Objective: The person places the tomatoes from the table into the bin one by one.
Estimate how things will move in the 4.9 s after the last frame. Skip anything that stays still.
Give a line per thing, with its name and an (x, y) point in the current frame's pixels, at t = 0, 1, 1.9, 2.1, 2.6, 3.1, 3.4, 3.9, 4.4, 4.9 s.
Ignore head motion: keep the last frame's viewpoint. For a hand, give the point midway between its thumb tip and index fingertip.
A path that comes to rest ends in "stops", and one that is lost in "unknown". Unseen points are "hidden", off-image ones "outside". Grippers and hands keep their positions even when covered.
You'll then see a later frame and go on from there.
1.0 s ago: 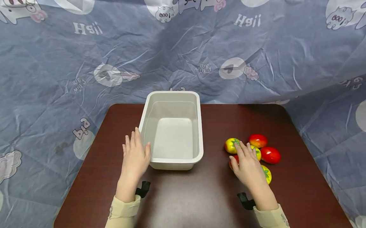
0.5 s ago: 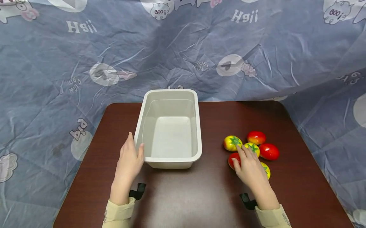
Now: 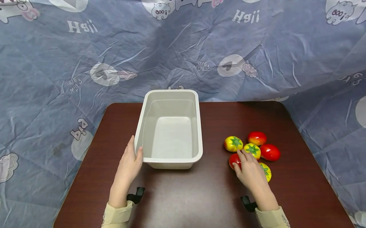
white plastic bin: (170, 129) (170, 129) (177, 130) (181, 131) (186, 131) stops
red and yellow tomato: (235, 161) (235, 161) (235, 161) (235, 161) (234, 161) (233, 161) (232, 161) (235, 143) (230, 129) (210, 129)
left hand: (141, 142) (141, 142) (147, 145) (150, 145) (157, 145) stops
right hand: (241, 158) (239, 162) (238, 162) (238, 162) (237, 162) (236, 162) (235, 162) (238, 145) (233, 130) (214, 131)

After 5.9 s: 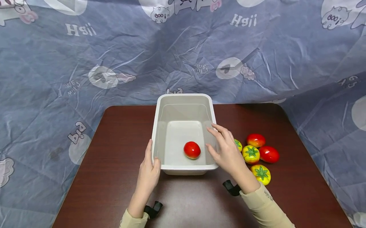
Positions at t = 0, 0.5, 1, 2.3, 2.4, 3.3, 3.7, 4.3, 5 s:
yellow-topped tomato with green leaves: (238, 146) (238, 146) (231, 146) (228, 141) (228, 138) (219, 116) (210, 118) (202, 122) (177, 124)
right hand: (212, 137) (234, 136) (234, 142) (229, 141) (229, 138) (222, 116) (212, 118) (205, 122) (215, 121)

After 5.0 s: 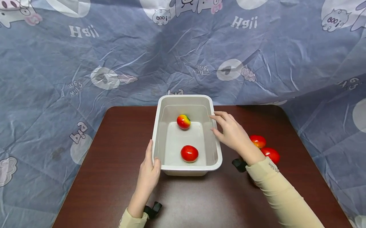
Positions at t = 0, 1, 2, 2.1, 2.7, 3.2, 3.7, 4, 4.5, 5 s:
yellow-topped tomato with green leaves: (252, 155) (252, 155) (247, 155) (247, 155) (246, 156) (244, 156) (243, 153) (241, 146) (234, 136) (225, 125)
right hand: (216, 123) (244, 134) (249, 154) (249, 156) (249, 158) (246, 158) (245, 153) (244, 145) (238, 135) (229, 124)

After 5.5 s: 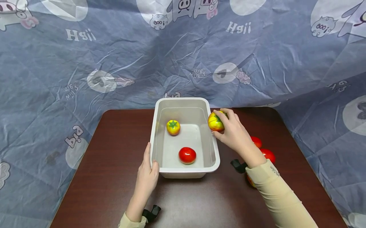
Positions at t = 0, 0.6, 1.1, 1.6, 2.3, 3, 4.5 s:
yellow-topped tomato with green leaves: (217, 122) (205, 124) (186, 126) stops
right hand: (218, 122) (207, 125) (207, 127) (219, 126) (248, 135) (262, 147) (257, 170)

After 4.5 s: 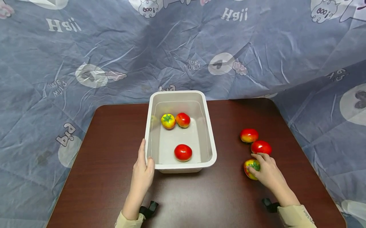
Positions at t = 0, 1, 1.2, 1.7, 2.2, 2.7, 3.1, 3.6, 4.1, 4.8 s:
yellow-topped tomato with green leaves: (252, 169) (250, 164) (250, 158) (238, 134) (212, 125) (195, 130) (184, 135) stops
right hand: (254, 162) (252, 160) (251, 154) (239, 130) (215, 120) (200, 124) (204, 126) (229, 125) (255, 133) (263, 142)

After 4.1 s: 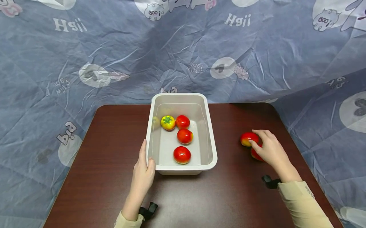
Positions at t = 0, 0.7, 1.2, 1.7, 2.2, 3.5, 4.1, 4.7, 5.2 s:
red tomato: (257, 154) (261, 152) (260, 152) (259, 151) (259, 154) (256, 139) (244, 128) (225, 123) (209, 128)
right hand: (256, 137) (263, 146) (262, 147) (261, 151) (262, 155) (257, 138) (245, 126) (227, 121) (209, 127)

